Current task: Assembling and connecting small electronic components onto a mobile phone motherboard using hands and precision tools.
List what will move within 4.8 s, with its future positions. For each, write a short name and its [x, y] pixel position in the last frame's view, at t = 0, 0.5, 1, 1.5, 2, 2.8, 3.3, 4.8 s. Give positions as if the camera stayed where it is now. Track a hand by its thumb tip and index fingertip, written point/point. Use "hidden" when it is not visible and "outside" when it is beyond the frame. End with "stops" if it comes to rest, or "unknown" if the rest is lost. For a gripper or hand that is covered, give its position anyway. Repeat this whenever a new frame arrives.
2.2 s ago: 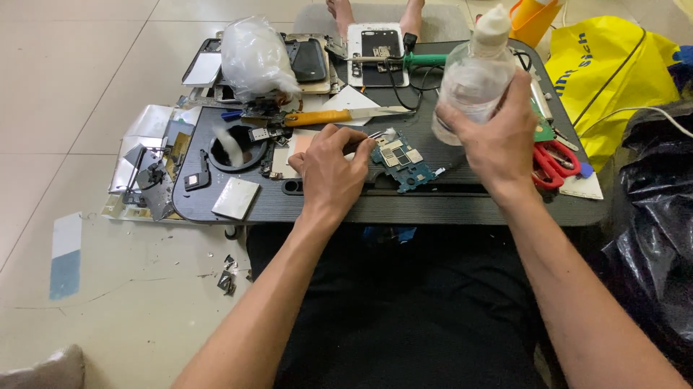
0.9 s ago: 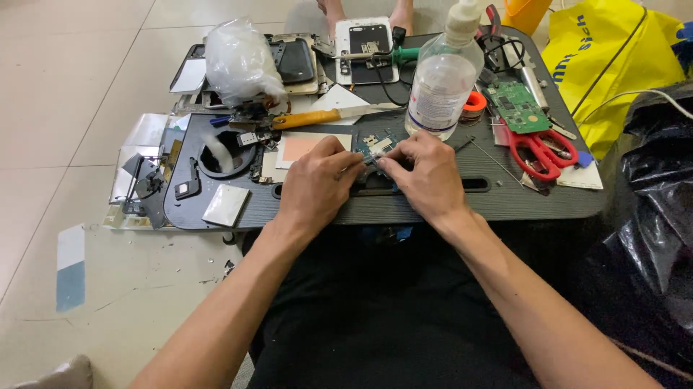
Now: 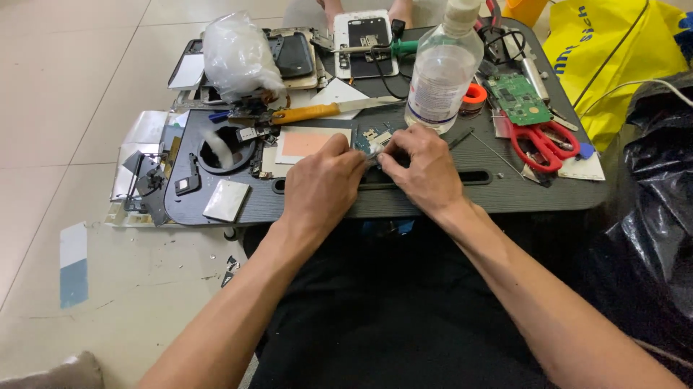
blue phone motherboard: [378, 144] [376, 145] [378, 147] [378, 141] [377, 143] [374, 146] [374, 151] [390, 158]
metal tweezers with cotton wad: [369, 158] [369, 159] [369, 154] [372, 155] [371, 159] [350, 132] [352, 139] [349, 140]
left hand: [362, 159]/[360, 166] [364, 163]/[359, 167] [365, 154]/[364, 158] [364, 158]/[361, 161] [368, 162]/[365, 164] [346, 135]/[342, 132] [346, 142]/[344, 140] [345, 145]/[339, 141]
right hand: [383, 156]/[386, 157] [381, 157]/[386, 159] [381, 157]/[385, 160] [384, 153]/[388, 155] [384, 156]/[387, 157] [369, 154]/[377, 139] [392, 157]/[379, 149] [433, 148]/[446, 137]

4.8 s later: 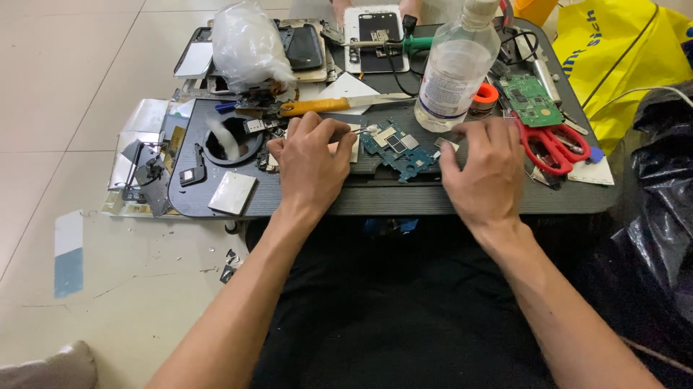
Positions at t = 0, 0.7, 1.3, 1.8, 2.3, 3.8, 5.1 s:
metal tweezers with cotton wad: [358, 131] [362, 131] [361, 143] [362, 143] stops
left hand: [354, 136]/[347, 132] [358, 135]/[353, 134] [361, 140]/[357, 142] [358, 147]/[354, 144] [356, 144]/[352, 147] [353, 148]/[350, 146] [361, 149]/[357, 147]
right hand: [443, 143]/[457, 131] [387, 159]/[407, 136] [387, 159]/[407, 137] [388, 157]/[406, 136] [387, 157]/[407, 136] [385, 163]/[406, 136] [385, 162]/[407, 136]

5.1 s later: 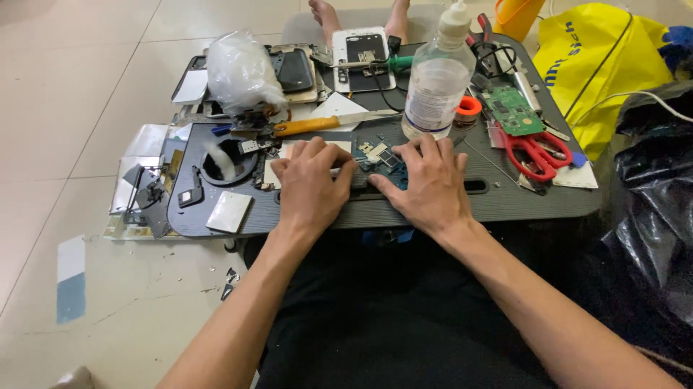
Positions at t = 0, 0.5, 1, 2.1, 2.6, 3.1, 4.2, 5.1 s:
metal tweezers with cotton wad: [354, 164] [374, 158] [374, 160] [369, 154] [373, 150] [372, 150] [375, 158] [375, 161]
left hand: [352, 166]/[348, 163] [370, 158]/[365, 156] [369, 156]/[363, 156] [367, 149]/[361, 151] [370, 151]/[363, 150] [370, 154]/[363, 151] [373, 160]/[369, 158] [374, 166]/[370, 160]
right hand: [375, 177]/[396, 151] [373, 179]/[401, 134] [374, 179]/[401, 136] [372, 179]/[401, 134] [373, 179]/[401, 131] [373, 178]/[400, 131] [386, 161]/[391, 148] [381, 166]/[397, 162]

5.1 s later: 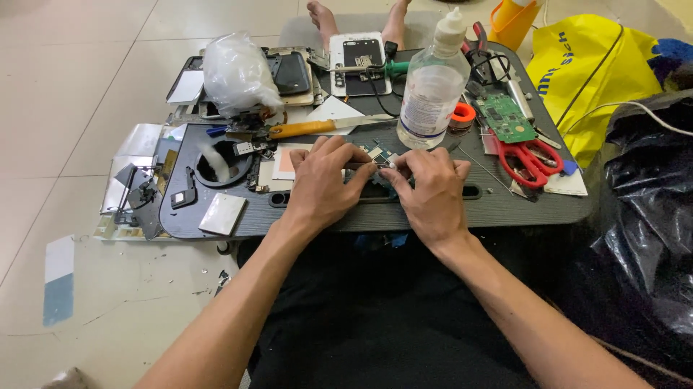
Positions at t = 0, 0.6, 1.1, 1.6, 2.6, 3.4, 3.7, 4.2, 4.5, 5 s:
blue phone motherboard: [384, 166] [388, 166] [386, 165] [386, 165] [388, 163] [387, 162] [386, 164] [390, 186] [386, 180] [388, 172]
metal tweezers with cotton wad: [372, 164] [363, 159] [360, 161] [358, 160] [365, 155] [366, 146] [341, 148] [343, 157] [349, 168] [351, 166]
left hand: [371, 169]/[367, 163] [361, 156]/[357, 156] [359, 158]/[355, 158] [355, 157]/[350, 158] [364, 148]/[359, 151] [363, 144]/[360, 146] [336, 150]/[330, 153] [337, 158]/[332, 160] [344, 166]/[335, 168] [346, 165]/[341, 165]
right hand: [379, 169]/[394, 165] [377, 173]/[403, 155] [376, 174]/[401, 157] [375, 173]/[401, 157] [379, 172]/[401, 156] [378, 173]/[399, 154] [371, 178]/[397, 148] [404, 195]/[380, 178] [411, 186]/[383, 187] [371, 185]/[389, 161]

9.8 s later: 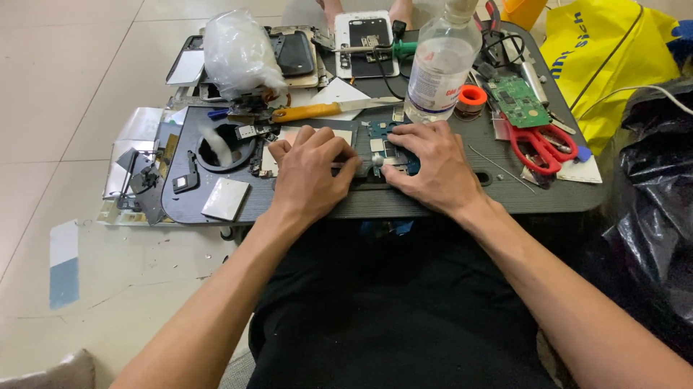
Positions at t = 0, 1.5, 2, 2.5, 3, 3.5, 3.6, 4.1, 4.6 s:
metal tweezers with cotton wad: [361, 161] [363, 152] [360, 154] [362, 163] [360, 160] [354, 161] [359, 164] [350, 145] [356, 164]
left hand: [356, 160]/[351, 159] [359, 153]/[356, 149] [356, 153]/[351, 152] [356, 161]/[353, 160] [354, 157]/[349, 160] [354, 157]/[349, 157] [356, 162]/[348, 164] [347, 149]/[339, 149] [353, 159]/[349, 162]
right hand: [380, 167]/[388, 140] [387, 159]/[392, 157] [379, 164]/[389, 138] stops

